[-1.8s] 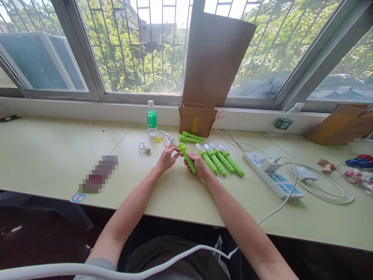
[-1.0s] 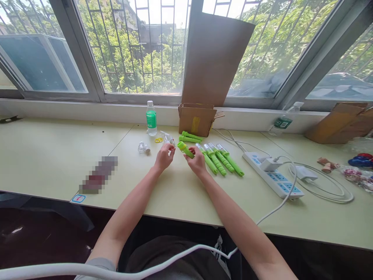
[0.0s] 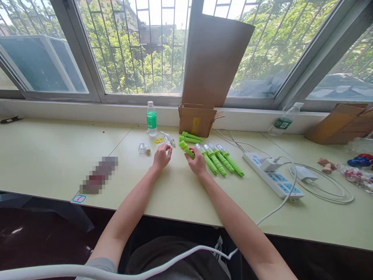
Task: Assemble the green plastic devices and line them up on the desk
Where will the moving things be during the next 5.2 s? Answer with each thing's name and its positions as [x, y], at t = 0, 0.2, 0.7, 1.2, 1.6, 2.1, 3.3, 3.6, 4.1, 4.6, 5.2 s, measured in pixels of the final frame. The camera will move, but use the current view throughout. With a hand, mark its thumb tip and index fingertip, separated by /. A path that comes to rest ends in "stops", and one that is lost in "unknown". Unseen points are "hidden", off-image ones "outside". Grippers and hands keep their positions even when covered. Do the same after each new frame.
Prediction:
green plastic handle: [188, 151] [188, 149] [188, 151] [187, 150] [188, 151] [188, 150] [186, 152] [183, 155] [180, 158] [181, 156] [182, 154]
small clear light module: [173, 142] [173, 142] [174, 142] [174, 141] [176, 144] hidden [167, 145] [170, 147] [168, 151] [170, 149] [172, 146]
left hand: [171, 150]/[171, 150] [171, 150]/[171, 150] [178, 148]/[179, 143] [180, 152]/[180, 150] [181, 154]/[183, 155] [179, 152]/[182, 150] [161, 139]/[163, 139] [165, 140]/[166, 141] [169, 142]/[168, 143] [172, 142]/[168, 144] [171, 142]/[166, 139]
right hand: [186, 154]/[188, 150] [187, 153]/[187, 148] [186, 153]/[186, 148] [186, 153]/[186, 149] [186, 153]/[186, 148] [187, 153]/[187, 149] [185, 156]/[185, 151] [183, 159]/[182, 153] [181, 162]/[179, 156] [181, 160]/[180, 155] [182, 158]/[181, 153]

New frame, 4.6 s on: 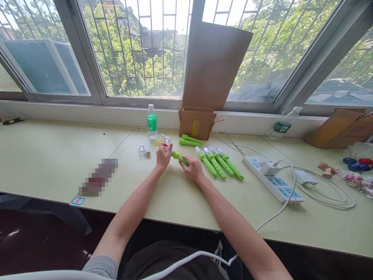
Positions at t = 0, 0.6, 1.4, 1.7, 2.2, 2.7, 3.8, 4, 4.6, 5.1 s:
clear plastic cap: [168, 141] [168, 141] [168, 141] [166, 146] [161, 145] [156, 144] [171, 152] stops
small clear light module: [170, 152] [172, 149] [176, 146] [176, 146] [175, 144] [173, 147] hidden hidden hidden hidden
left hand: [172, 145]/[168, 147] [171, 145]/[167, 141] [172, 155]/[171, 148] [169, 154]/[169, 149] [164, 146]/[162, 143] [152, 141]/[154, 139] [167, 144]/[167, 149] [167, 143]/[167, 147] [172, 145]/[165, 144] [173, 146]/[166, 144]

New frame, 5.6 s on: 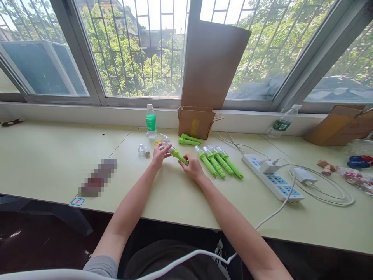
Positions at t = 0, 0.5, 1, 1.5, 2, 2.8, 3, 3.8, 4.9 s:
green plastic handle: [181, 159] [180, 159] [181, 158] [181, 158] [180, 158] [170, 165] [172, 168] [173, 169] [172, 164]
clear plastic cap: [171, 150] [171, 151] [172, 151] [172, 151] [171, 150] [160, 156] stops
left hand: [171, 145]/[166, 144] [172, 146]/[167, 145] [172, 146]/[167, 145] [172, 145]/[168, 146] [172, 145]/[169, 145] [150, 138]/[158, 144] [150, 137]/[159, 143] [150, 135]/[157, 143] [152, 137]/[156, 146]
right hand: [179, 162]/[182, 160] [179, 162]/[182, 160] [180, 162]/[182, 160] [181, 161]/[182, 158] [180, 160]/[179, 162] [170, 166]/[171, 171] stops

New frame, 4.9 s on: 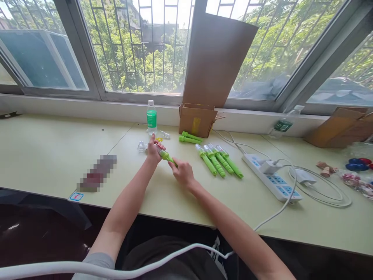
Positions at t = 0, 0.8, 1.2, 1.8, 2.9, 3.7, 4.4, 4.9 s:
green plastic handle: [173, 162] [172, 162] [172, 163] [184, 157] [196, 159] stops
clear plastic cap: [160, 152] [161, 153] [160, 153] [175, 146] [191, 146] stops
left hand: [153, 134]/[157, 144] [153, 135]/[157, 144] [154, 134]/[158, 144] [173, 147]/[168, 145] [177, 159]/[175, 152] [176, 159]/[175, 155] stops
right hand: [170, 163]/[171, 167] [171, 164]/[171, 164] [170, 163]/[174, 171] [184, 160]/[185, 158] [196, 158]/[196, 155] [177, 166]/[175, 157] [175, 163]/[174, 156] [172, 162]/[173, 162]

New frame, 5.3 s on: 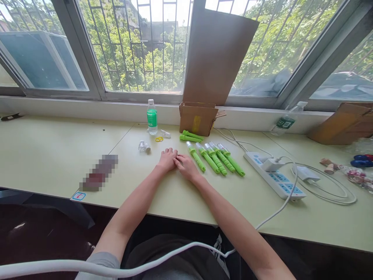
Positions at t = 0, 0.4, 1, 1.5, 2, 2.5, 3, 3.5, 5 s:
green plastic handle: [191, 139] [191, 139] [191, 139] [191, 139] [190, 139] [185, 140] [180, 142] [179, 147] [176, 150]
left hand: [176, 159]/[176, 156] [176, 159]/[177, 156] [178, 157]/[177, 154] [177, 157]/[176, 155] [179, 157]/[176, 154] [179, 157]/[176, 154] [178, 158]/[176, 154] [172, 154]/[172, 147] [171, 142]/[170, 143]
right hand: [175, 161]/[174, 160] [177, 160]/[174, 159] [179, 154]/[178, 151] [179, 149]/[178, 144] [177, 145]/[179, 137] [178, 143]/[178, 137] [178, 148]/[175, 139] [176, 155]/[173, 145] [179, 155]/[180, 157]

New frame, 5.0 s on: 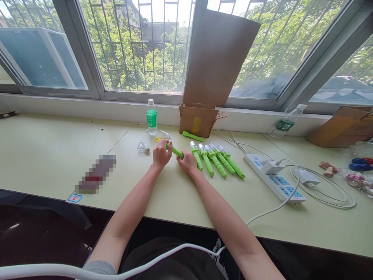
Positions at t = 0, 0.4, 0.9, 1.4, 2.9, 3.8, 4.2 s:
small gray cylindrical part: [147, 151] [147, 151] [147, 150] [150, 149] hidden [153, 143] [154, 145]
left hand: [170, 143]/[169, 144] [164, 142]/[164, 142] [167, 149]/[162, 146] [170, 154]/[165, 150] [171, 151]/[170, 136] [162, 151]/[157, 143] [162, 152]/[159, 148]

